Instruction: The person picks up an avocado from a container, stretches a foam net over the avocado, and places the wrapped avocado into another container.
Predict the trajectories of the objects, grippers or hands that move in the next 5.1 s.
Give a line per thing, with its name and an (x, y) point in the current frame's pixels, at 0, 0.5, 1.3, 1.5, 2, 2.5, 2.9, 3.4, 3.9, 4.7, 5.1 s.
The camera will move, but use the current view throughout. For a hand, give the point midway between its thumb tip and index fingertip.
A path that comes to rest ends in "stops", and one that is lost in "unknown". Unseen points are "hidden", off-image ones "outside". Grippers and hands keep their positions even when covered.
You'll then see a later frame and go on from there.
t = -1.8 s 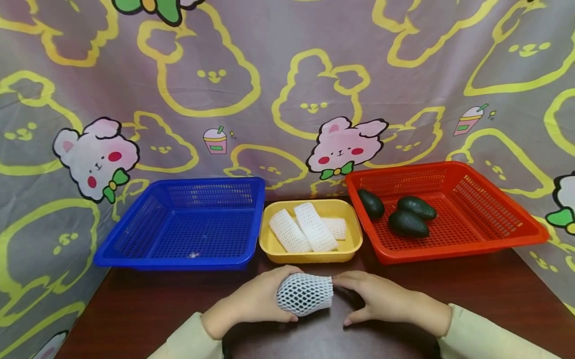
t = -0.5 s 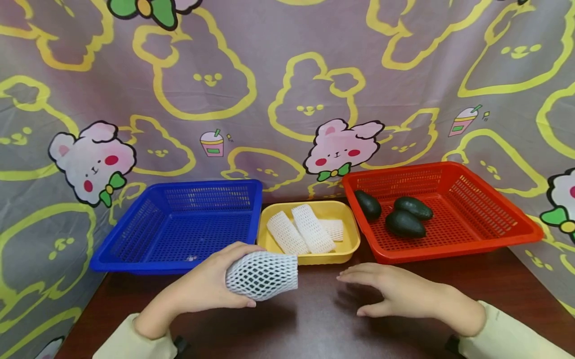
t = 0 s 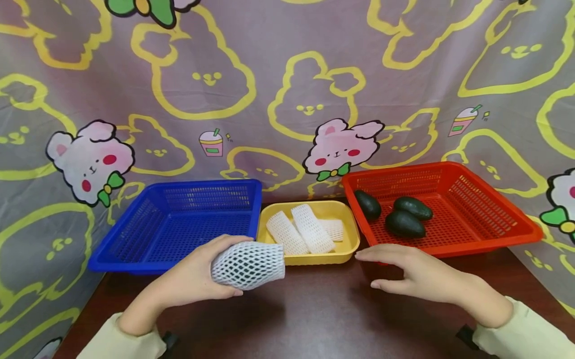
avocado wrapped in white foam net: (247, 265) (222, 238) (220, 234) (221, 237) (223, 241) stops
left hand: (248, 266) (219, 244) (215, 240) (216, 244) (216, 249) (216, 250) (216, 250) (216, 250) (215, 249) (212, 246) (215, 244)
right hand: (364, 274) (381, 254) (389, 243) (392, 235) (400, 223) (399, 221) (398, 219) (398, 220) (399, 222) (395, 224) (393, 223)

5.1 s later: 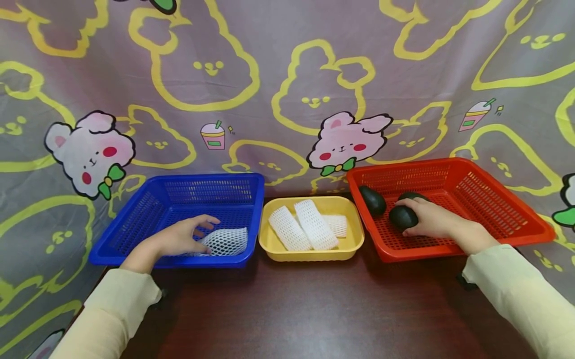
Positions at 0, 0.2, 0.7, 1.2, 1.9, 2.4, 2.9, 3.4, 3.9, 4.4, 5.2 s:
dark green avocado: (405, 218) (405, 217) (405, 213) (404, 212) (398, 217) (389, 225) (374, 238) (359, 257) (346, 277) (337, 296) (331, 310)
left hand: (216, 239) (217, 238) (220, 232) (226, 230) (243, 235) (251, 237) (257, 238) (265, 233) (276, 234) (295, 240) (308, 239)
right hand: (399, 220) (400, 219) (397, 215) (396, 213) (390, 218) (379, 224) (365, 238) (350, 258) (338, 277) (329, 296) (324, 310)

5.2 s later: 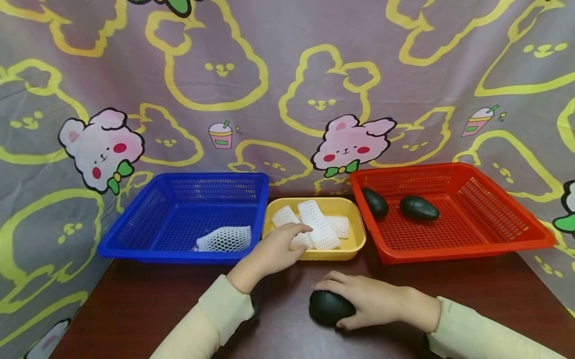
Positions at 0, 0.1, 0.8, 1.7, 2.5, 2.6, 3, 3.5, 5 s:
white foam net sleeve: (288, 219) (288, 219) (292, 220) (296, 224) (308, 237) (309, 238) (311, 239) (312, 229) (319, 231)
right hand: (325, 308) (324, 309) (322, 311) (321, 311) (322, 312) (322, 311) (325, 305) (328, 304) (339, 246)

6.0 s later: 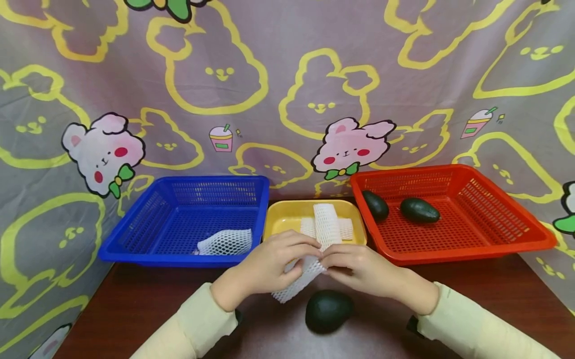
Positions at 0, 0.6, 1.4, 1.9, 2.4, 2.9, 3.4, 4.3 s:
white foam net sleeve: (300, 277) (299, 284) (293, 292) (296, 285) (295, 283) (299, 286) (299, 287) (301, 281)
left hand: (314, 258) (308, 267) (300, 271) (294, 276) (289, 274) (295, 279) (302, 285) (285, 282)
right hand: (322, 273) (318, 280) (321, 286) (323, 288) (323, 286) (322, 285) (314, 288) (325, 287)

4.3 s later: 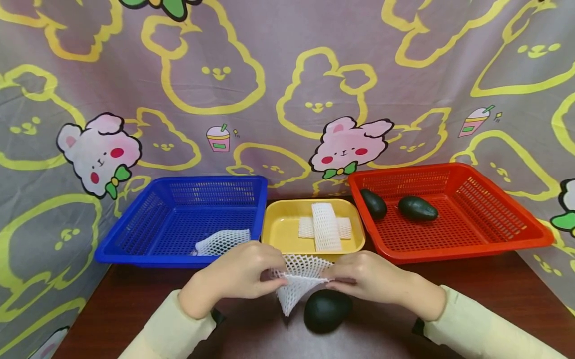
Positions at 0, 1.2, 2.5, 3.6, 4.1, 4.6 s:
white foam net sleeve: (299, 281) (300, 272) (296, 269) (286, 295) (288, 303) (289, 309)
left hand: (283, 282) (309, 262) (301, 274) (288, 301) (291, 309) (291, 315)
right hand: (324, 287) (317, 283) (322, 278) (336, 299) (332, 307) (330, 306)

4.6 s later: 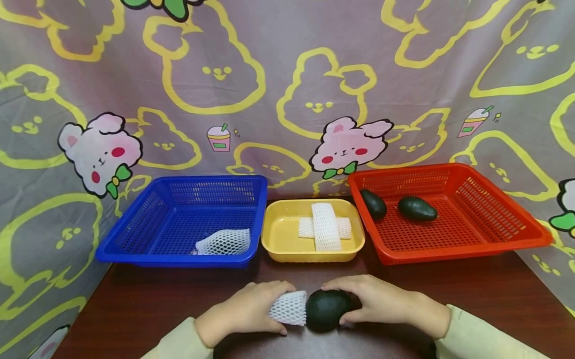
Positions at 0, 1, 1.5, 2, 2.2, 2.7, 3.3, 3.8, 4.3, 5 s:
dark green avocado: (328, 310) (330, 306) (333, 294) (332, 299) (331, 298) (328, 299) (327, 299) (326, 303) (323, 302) (318, 298)
white foam net sleeve: (288, 308) (291, 302) (297, 295) (300, 297) (301, 296) (305, 299) (310, 299) (306, 300) (311, 300) (313, 298)
left hand: (291, 315) (295, 306) (304, 299) (310, 299) (312, 299) (316, 300) (320, 302) (308, 303) (317, 304) (321, 304)
right hand: (330, 306) (331, 301) (333, 292) (329, 295) (328, 296) (325, 300) (326, 301) (330, 303) (332, 304) (325, 302)

